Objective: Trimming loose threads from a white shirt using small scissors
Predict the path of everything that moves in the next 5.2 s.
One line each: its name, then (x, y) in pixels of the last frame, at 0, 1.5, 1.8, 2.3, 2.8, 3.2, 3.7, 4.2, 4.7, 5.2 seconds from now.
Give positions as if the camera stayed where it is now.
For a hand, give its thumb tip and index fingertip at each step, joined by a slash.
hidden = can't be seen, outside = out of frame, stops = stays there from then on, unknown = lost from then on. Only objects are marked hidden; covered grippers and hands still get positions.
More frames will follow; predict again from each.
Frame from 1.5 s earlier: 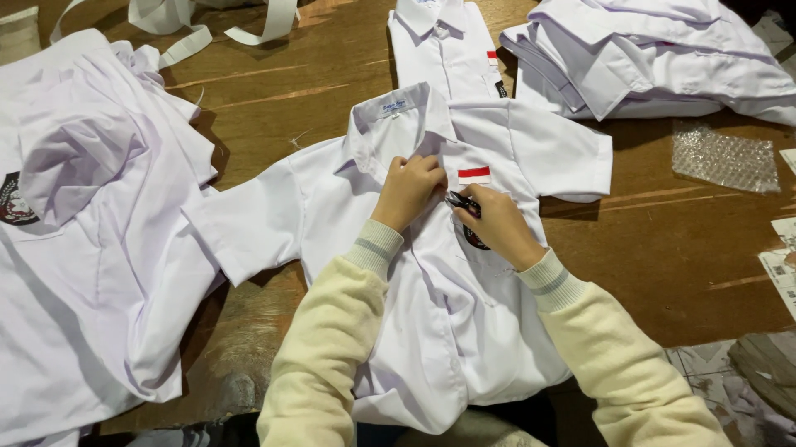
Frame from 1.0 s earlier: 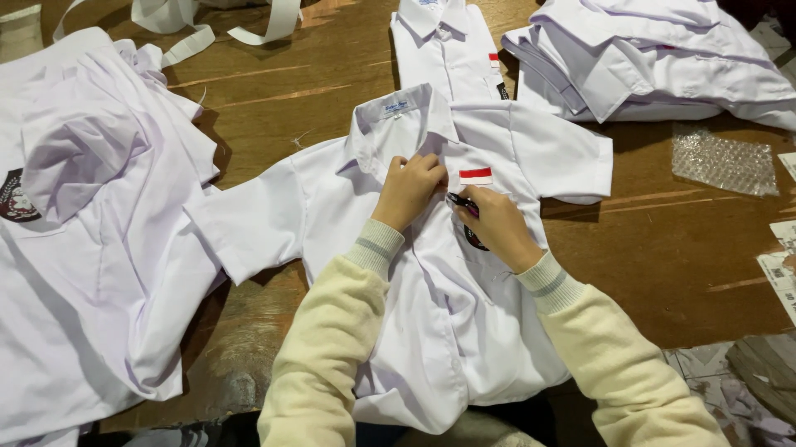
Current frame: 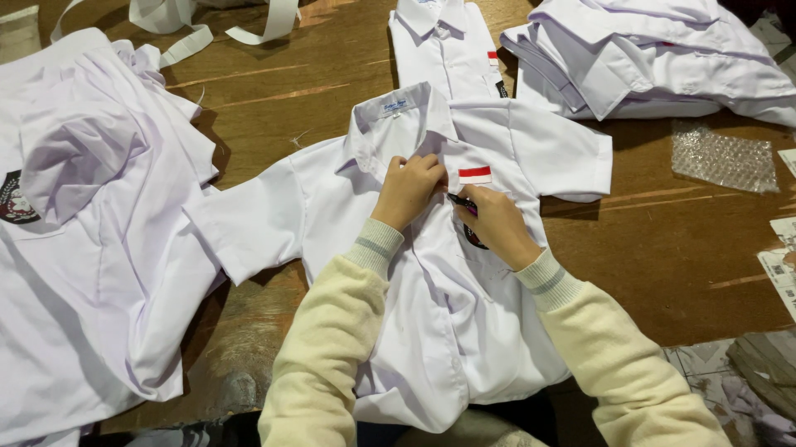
small black thread snips: (464, 202) (502, 181) (504, 180) (500, 184) (496, 187) (491, 193) (470, 218) stops
left hand: (445, 189)/(439, 180) outside (386, 325)/(393, 300) (455, 230)/(451, 220) (452, 223)/(447, 216) (454, 202)/(448, 199) stops
right hand: (461, 210)/(460, 197) (489, 182)/(496, 171) (490, 182)/(498, 171) (488, 186)/(495, 174) (485, 189)/(492, 177) (478, 197)/(484, 184) (463, 228)/(465, 213) stops

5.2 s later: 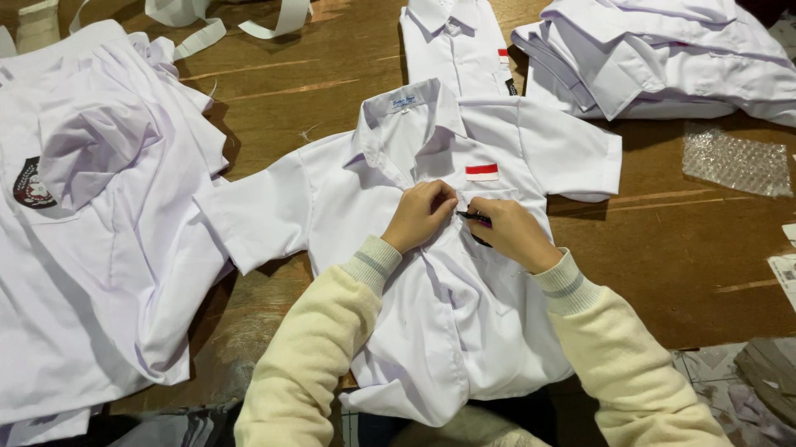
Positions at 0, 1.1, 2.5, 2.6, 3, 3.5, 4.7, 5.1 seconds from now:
white short-sleeved uniform shirt: (430, 245) (430, 244) (434, 248) (435, 247) (433, 220) (433, 233) (428, 244) (428, 243)
small black thread snips: (474, 217) (508, 176) (537, 111) (530, 108) (588, 38) (507, 151) (545, 376) (590, 364)
left hand: (457, 200)/(454, 197) (251, 430)/(231, 432) (327, 161)/(308, 146) (327, 158)/(309, 147) (298, 85)/(290, 94) (386, 208)/(376, 199) (374, 424)/(359, 408) (426, 423)/(441, 384)
right hand: (473, 227)/(472, 214) (502, 178)/(504, 178) (528, 123)/(537, 97) (522, 120)/(534, 91) (565, 44)/(572, 49) (491, 147)/(488, 147) (518, 383)/(520, 378) (558, 353)/(556, 346)

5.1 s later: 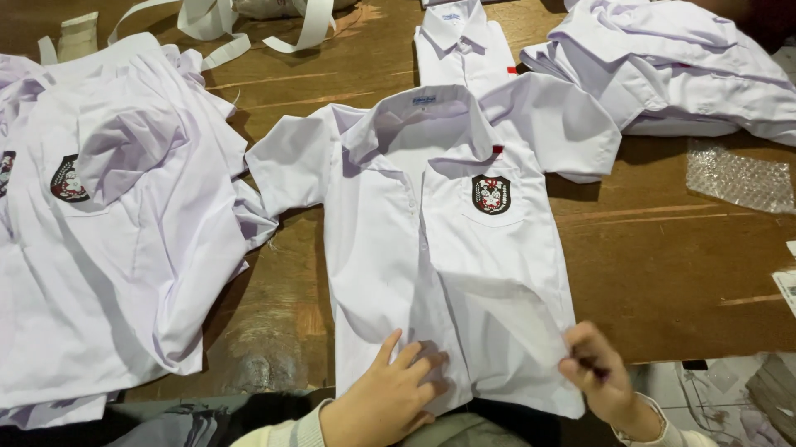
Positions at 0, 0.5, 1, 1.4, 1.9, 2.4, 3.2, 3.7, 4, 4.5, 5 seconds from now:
small black thread snips: (592, 366) (512, 339) (444, 207) (451, 222) (448, 238) (445, 242) (442, 240) (461, 223) (465, 224) (462, 234) (448, 270)
left hand: (429, 422)/(445, 384) (419, 273)/(412, 272) (428, 248)/(415, 244) (423, 248)/(416, 246) (420, 244)/(415, 244) (420, 243)/(417, 245) (422, 244)/(418, 246) (421, 250)/(420, 252) (416, 247)/(415, 250) (406, 292)/(408, 280) (418, 276)/(415, 272)
right hand: (561, 356)/(559, 349) (495, 370)/(483, 329) (437, 217)/(435, 199) (443, 229)/(438, 204) (443, 251)/(437, 230) (442, 251)/(436, 236) (440, 248)/(436, 238) (451, 234)/(446, 215) (457, 236)/(453, 217) (454, 244)/(449, 229) (442, 283)/(434, 269)

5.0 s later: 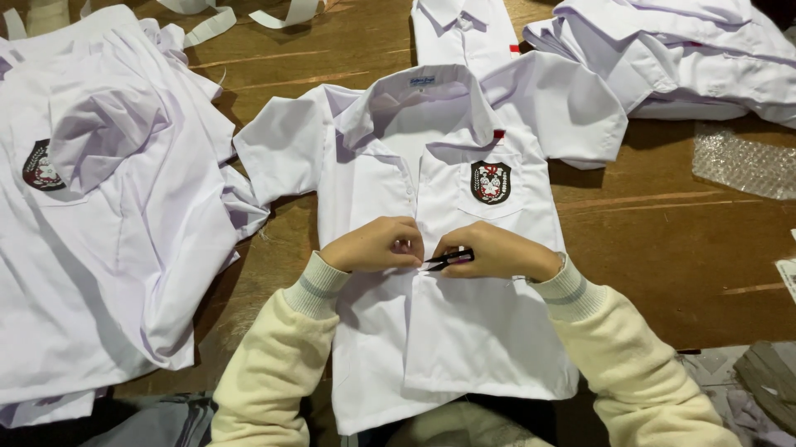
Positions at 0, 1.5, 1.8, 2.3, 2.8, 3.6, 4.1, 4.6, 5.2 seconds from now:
small black thread snips: (449, 260) (443, 271) (441, 274) (441, 273) (452, 252) (497, 189) stops
right hand: (442, 273)/(434, 259) (439, 289)/(433, 273) (440, 290)/(431, 274) (439, 287)/(430, 274) (447, 268)/(441, 254) (482, 198)/(487, 180) (483, 194)/(488, 178) (484, 195)/(489, 181) (488, 190)/(495, 177)

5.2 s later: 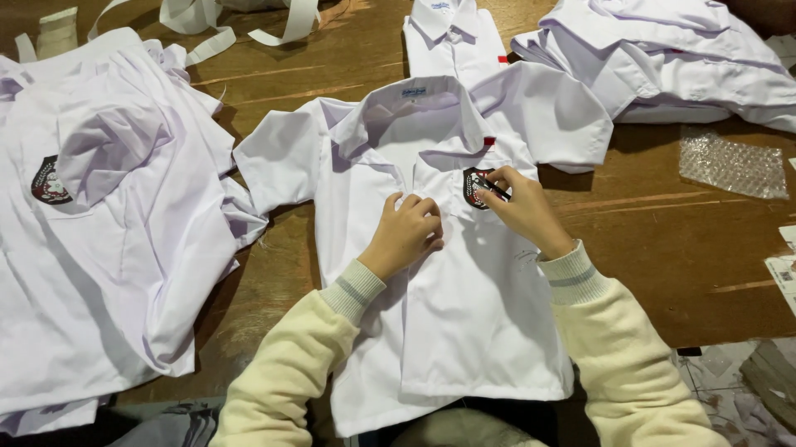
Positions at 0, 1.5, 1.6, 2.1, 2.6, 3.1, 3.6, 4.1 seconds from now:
small black thread snips: (493, 189) (491, 189) (491, 188) (504, 172) (510, 170) (506, 175) (517, 164) (523, 160)
left hand: (441, 246)/(433, 236) (234, 432)/outside (235, 423)/(219, 442) (380, 204)/(392, 192) (450, 151)/(464, 124) (428, 143)/(420, 124) (470, 183)/(469, 172) (483, 228)/(480, 193)
right hand: (481, 194)/(487, 181) (477, 192)/(484, 185) (477, 192)/(485, 184) (493, 175)/(502, 167) (499, 167)/(507, 163) (495, 176)/(502, 170) (506, 161)/(511, 160) (514, 157)/(519, 156)

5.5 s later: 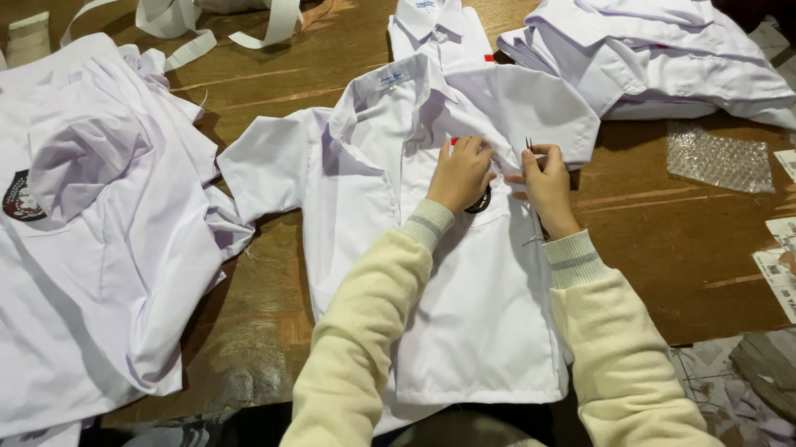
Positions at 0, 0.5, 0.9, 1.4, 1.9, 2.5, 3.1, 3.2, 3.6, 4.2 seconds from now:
small black thread snips: (534, 155) (534, 156) (531, 157) (514, 175) (506, 173) (512, 171) (515, 166) (514, 167) (516, 168) (509, 166)
left hand: (495, 184)/(490, 153) (506, 170)/(496, 165) (500, 160)/(494, 159) (495, 152)/(490, 150) (496, 153)/(491, 151) (483, 143)/(479, 143) (481, 159)/(488, 160) (491, 162)/(489, 161) (497, 161)/(489, 164) (496, 153)/(488, 154)
right hand: (526, 150)/(529, 151) (526, 151)/(529, 151) (521, 153)/(526, 151) (500, 175)/(509, 165) (496, 173)/(502, 168) (501, 173)/(510, 166) stops

